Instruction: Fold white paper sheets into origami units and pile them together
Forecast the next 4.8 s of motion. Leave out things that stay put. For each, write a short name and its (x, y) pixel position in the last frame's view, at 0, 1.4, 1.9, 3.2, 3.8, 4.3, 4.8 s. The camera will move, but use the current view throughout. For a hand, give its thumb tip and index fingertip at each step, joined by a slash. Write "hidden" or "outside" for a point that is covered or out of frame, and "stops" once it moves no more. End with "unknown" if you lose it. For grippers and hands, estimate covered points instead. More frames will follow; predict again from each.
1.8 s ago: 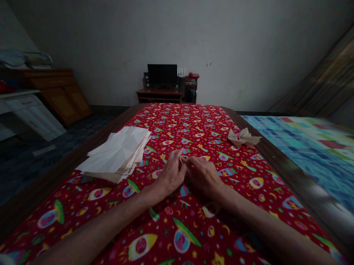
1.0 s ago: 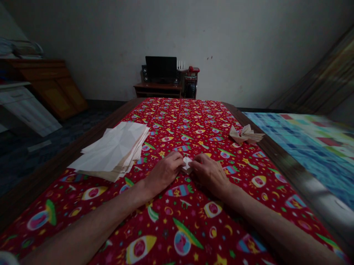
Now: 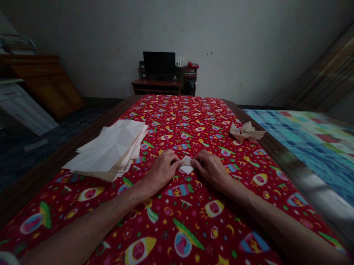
left hand: (182, 161)/(179, 166) (185, 162)/(185, 160) (185, 162)/(184, 164) (181, 165)/(181, 167) (180, 162)/(178, 164) (178, 159)/(177, 164) (178, 160)/(175, 162)
right hand: (194, 161)/(194, 165) (194, 162)/(193, 165) (190, 165)/(187, 158) (191, 166)/(190, 169) (191, 163)/(193, 168) stops

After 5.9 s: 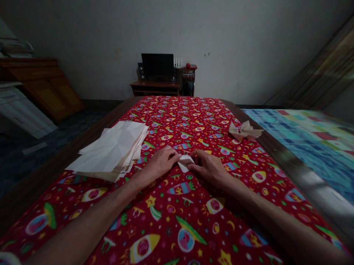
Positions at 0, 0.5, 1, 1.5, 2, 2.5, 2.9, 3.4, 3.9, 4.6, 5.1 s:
folded white paper boat: (185, 163) (187, 170) (189, 178) (190, 174) (190, 173) (189, 174) (190, 160) (188, 165) (193, 166) (189, 166) (190, 166)
left hand: (180, 155)/(177, 161) (183, 161)/(182, 164) (188, 170)/(180, 173) (186, 167)/(183, 171) (189, 164)/(188, 168) (190, 162)/(188, 166) (179, 152)/(177, 156) (175, 160)/(178, 158) (178, 175)/(196, 167) (181, 181)/(189, 169) (171, 180)/(181, 170)
right hand: (190, 165)/(191, 159) (193, 164)/(189, 160) (189, 171)/(191, 171) (193, 165)/(194, 168) (193, 164)/(194, 168) (193, 164)/(195, 170) (203, 153)/(204, 159) (205, 161)/(200, 162) (202, 166)/(199, 166) (198, 191)/(191, 170) (206, 190)/(198, 173)

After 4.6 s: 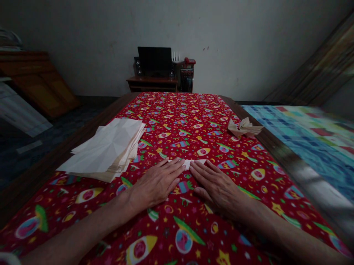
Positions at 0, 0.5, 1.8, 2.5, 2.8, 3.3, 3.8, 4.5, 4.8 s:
folded white paper boat: (188, 164) (188, 165) (189, 168) (188, 163) (188, 168) (192, 175) (192, 172) (196, 172) (193, 170)
left hand: (179, 180)/(188, 168) (169, 179)/(179, 168) (181, 165)/(182, 166) (183, 157)/(181, 149) (180, 161)/(183, 151) (185, 166)/(186, 151) (183, 170)/(186, 152) (192, 164)/(192, 153) (189, 162)/(188, 151)
right hand: (197, 190)/(190, 169) (206, 189)/(197, 172) (202, 169)/(197, 171) (202, 170)/(196, 170) (199, 169)/(196, 175) (197, 168)/(197, 175) (200, 168)/(200, 175) (199, 167)/(199, 174) (200, 169)/(201, 168)

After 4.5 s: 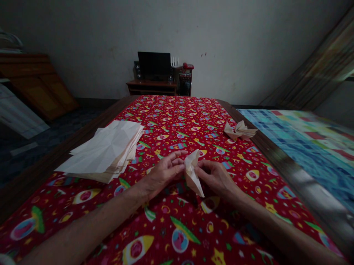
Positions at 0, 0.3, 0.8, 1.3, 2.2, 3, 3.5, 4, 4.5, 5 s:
folded white paper boat: (192, 172) (189, 171) (189, 166) (192, 170) (237, 117) (232, 122) stops
left hand: (188, 165)/(188, 154) (185, 163)/(185, 153) (186, 164)/(184, 155) (188, 166)/(182, 146) (184, 165)/(188, 158) (185, 167)/(191, 164) stops
right hand: (195, 168)/(195, 175) (195, 169)/(196, 168) (196, 171)/(192, 169) (196, 169)/(191, 169) (240, 120)/(239, 120) (237, 124)/(237, 127) (241, 119)/(240, 123) (238, 124)/(239, 127) (238, 124)/(237, 126) (238, 123)/(236, 125)

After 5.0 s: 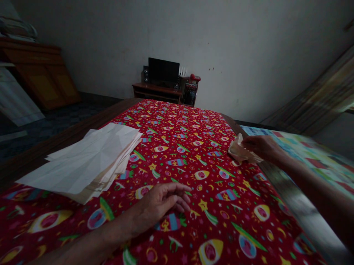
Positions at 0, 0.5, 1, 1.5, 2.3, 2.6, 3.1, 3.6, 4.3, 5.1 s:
left hand: (185, 197)/(191, 193) (183, 198)/(190, 193) (227, 157)/(234, 153) (231, 155)/(233, 157) (233, 153)/(233, 158) (234, 154)/(237, 158) (233, 154)/(237, 158) (232, 153)/(234, 158) (229, 153)/(233, 146) (231, 154)/(233, 158)
right hand: (245, 144)/(243, 146) (245, 145)/(242, 146) (245, 145)/(243, 148) (245, 147)/(242, 149) (246, 144)/(243, 148) (244, 147)/(242, 150) (239, 149)/(241, 155) (239, 149)/(239, 153) (233, 151)/(236, 156) (240, 152)/(238, 155)

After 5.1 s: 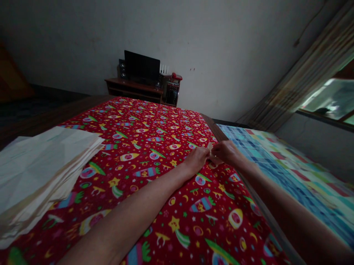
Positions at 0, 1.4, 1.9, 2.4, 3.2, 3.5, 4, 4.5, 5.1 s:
folded white paper boat: (212, 149) (225, 154) stops
creased white paper sheet: (41, 161) (41, 161) (54, 159) (55, 157) (161, 204) (156, 214) (158, 197) (160, 190) (162, 193)
left hand: (208, 156)/(210, 160) (158, 159)/(171, 153) outside/(26, 179) outside/(12, 192) outside/(154, 257) outside/(126, 250) (118, 242)/(126, 238) (130, 210)/(116, 224) (144, 240)/(162, 211)
right hand: (216, 153)/(215, 156) (207, 191)/(207, 198) (179, 209)/(176, 209) (180, 210)/(175, 210) (174, 250)/(157, 237) (170, 262)/(154, 250) (174, 250)/(170, 255) (174, 210)/(183, 225) (175, 209)/(184, 223)

